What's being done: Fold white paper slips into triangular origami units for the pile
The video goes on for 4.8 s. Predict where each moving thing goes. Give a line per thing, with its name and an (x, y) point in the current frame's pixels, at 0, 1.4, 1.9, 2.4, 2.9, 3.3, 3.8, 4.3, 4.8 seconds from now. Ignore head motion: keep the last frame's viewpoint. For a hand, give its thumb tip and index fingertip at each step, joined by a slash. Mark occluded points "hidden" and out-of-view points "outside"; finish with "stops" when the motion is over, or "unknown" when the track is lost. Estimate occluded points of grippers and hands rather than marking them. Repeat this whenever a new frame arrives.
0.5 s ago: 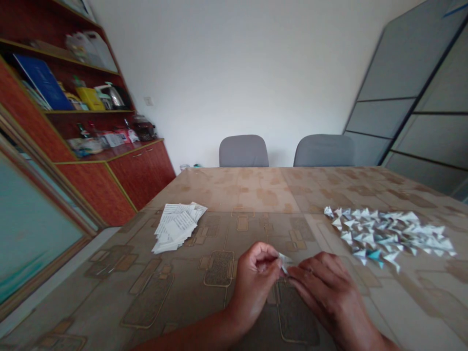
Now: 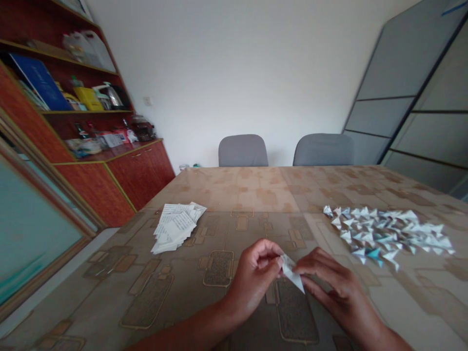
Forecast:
folded white paper origami unit: (291, 273) (290, 264) (291, 264) (294, 274) (297, 277) (295, 277) (296, 280) stops
left hand: (287, 259)/(284, 260) (292, 271)/(279, 267) (290, 272)/(282, 270) (289, 267)/(291, 261) (296, 274)/(298, 270) (297, 275)/(298, 268) (299, 280)/(296, 275) stops
right hand: (301, 277)/(293, 280) (296, 270)/(299, 271) (295, 272)/(293, 283) (296, 283)/(296, 290) (298, 284)/(296, 292) (297, 285)/(297, 291) (299, 279)/(298, 289) (302, 282)/(298, 294) (301, 279)/(298, 293)

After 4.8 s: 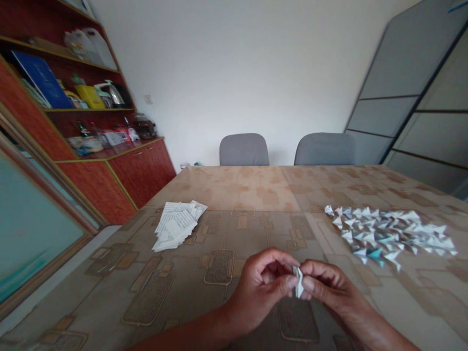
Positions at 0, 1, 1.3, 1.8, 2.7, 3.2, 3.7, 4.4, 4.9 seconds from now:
folded white paper origami unit: (298, 281) (297, 282) (295, 282) (295, 281) (293, 281) (294, 280) (293, 280) (293, 272) (293, 265)
left hand: (300, 279)/(298, 273) (300, 278)/(297, 274) (295, 277)/(291, 270) (289, 276)/(293, 273) (284, 279)/(289, 278) (293, 268)/(293, 274) (296, 269)/(291, 273) (292, 265)/(290, 265) (295, 274)/(288, 276)
right hand: (302, 279)/(299, 293) (301, 279)/(298, 293) (298, 279)/(298, 293) (298, 278)/(298, 293) (296, 278)/(297, 294) (297, 276)/(292, 292) (296, 277)/(291, 291) (298, 272)/(296, 286) (299, 271)/(300, 275)

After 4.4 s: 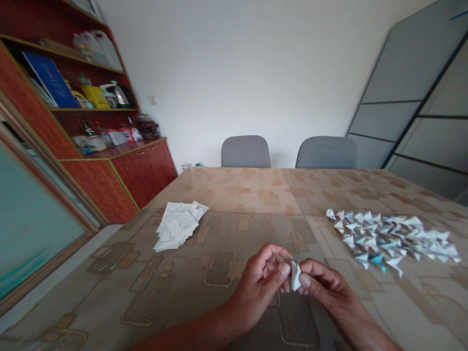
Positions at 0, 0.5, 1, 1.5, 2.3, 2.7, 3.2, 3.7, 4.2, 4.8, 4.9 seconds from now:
folded white paper origami unit: (295, 275) (295, 269) (294, 273) (289, 265) (294, 270) (292, 270) (293, 271) (298, 275) (300, 283) stops
left hand: (294, 268)/(291, 268) (296, 277)/(289, 279) (299, 281)/(288, 281) (290, 273)/(286, 275) (288, 279)/(294, 281) (287, 275)/(293, 281) (291, 279)/(294, 284) (300, 279)/(292, 276) (301, 282)/(293, 278) (300, 285)/(291, 279) (300, 286)/(292, 280)
right hand: (299, 276)/(298, 290) (300, 275)/(301, 278) (302, 281)/(299, 281) (305, 278)/(303, 290) (293, 278)/(294, 284) (294, 279)/(291, 286) (294, 277)/(300, 286) (307, 268)/(306, 277) (304, 280)/(299, 279) (302, 279)/(301, 277) (302, 280)/(303, 282)

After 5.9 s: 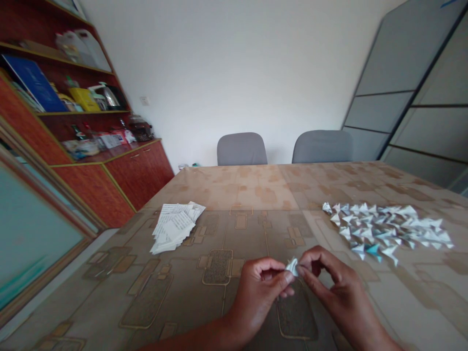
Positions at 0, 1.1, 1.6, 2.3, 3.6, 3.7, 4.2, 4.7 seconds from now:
left hand: (299, 272)/(292, 278) (295, 277)/(292, 281) (300, 273)/(289, 278) (296, 268)/(295, 274) (294, 275)/(289, 281) (293, 277)/(289, 284) (291, 279)/(291, 282) (290, 279)/(289, 280)
right hand: (301, 266)/(303, 275) (294, 265)/(298, 276) (294, 263)/(297, 269) (292, 265)/(293, 277) (297, 270)/(298, 270) (298, 271)/(298, 272) (300, 273)/(297, 278) (296, 272)/(294, 275)

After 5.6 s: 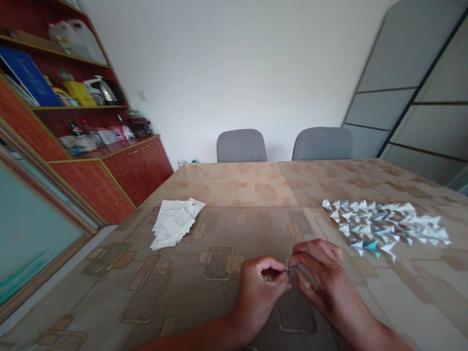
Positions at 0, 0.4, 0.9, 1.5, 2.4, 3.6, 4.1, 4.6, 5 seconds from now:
folded white paper origami unit: (288, 268) (288, 269) (285, 258) (289, 261) (289, 261) (291, 265) (291, 267) (291, 267) (295, 269)
left hand: (293, 274)/(290, 277) (298, 274)/(289, 278) (281, 262)/(287, 265) (282, 266)/(293, 266) (284, 269)/(289, 270) (282, 267)/(286, 272) (287, 268)/(285, 269) (286, 268)/(286, 272) (285, 269)/(290, 275)
right hand: (296, 266)/(292, 272) (292, 267)/(291, 275) (294, 262)/(297, 287) (292, 265)/(290, 275) (288, 270)/(291, 277) (294, 269)/(289, 270) (294, 269)/(293, 273) (295, 265)/(297, 277) (299, 272)/(294, 269)

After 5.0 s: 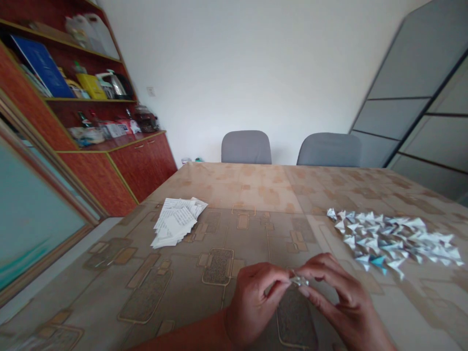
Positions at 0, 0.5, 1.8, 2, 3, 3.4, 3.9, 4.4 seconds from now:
folded white paper origami unit: (298, 281) (297, 277) (295, 278) (294, 276) (300, 280) (299, 283) (310, 275) (422, 242)
left hand: (288, 279)/(293, 287) (289, 278)/(290, 285) (286, 279)/(287, 285) (284, 277)/(286, 283) (282, 280)/(289, 281) (278, 272)/(287, 273) (278, 270)/(287, 273) (277, 267)/(286, 272)
right hand: (303, 284)/(298, 281) (301, 278)/(301, 281) (296, 278)/(299, 287) (299, 275)/(300, 281) (302, 276)/(302, 283) (298, 278)/(301, 284) (308, 269)/(307, 276) (424, 244)/(418, 241)

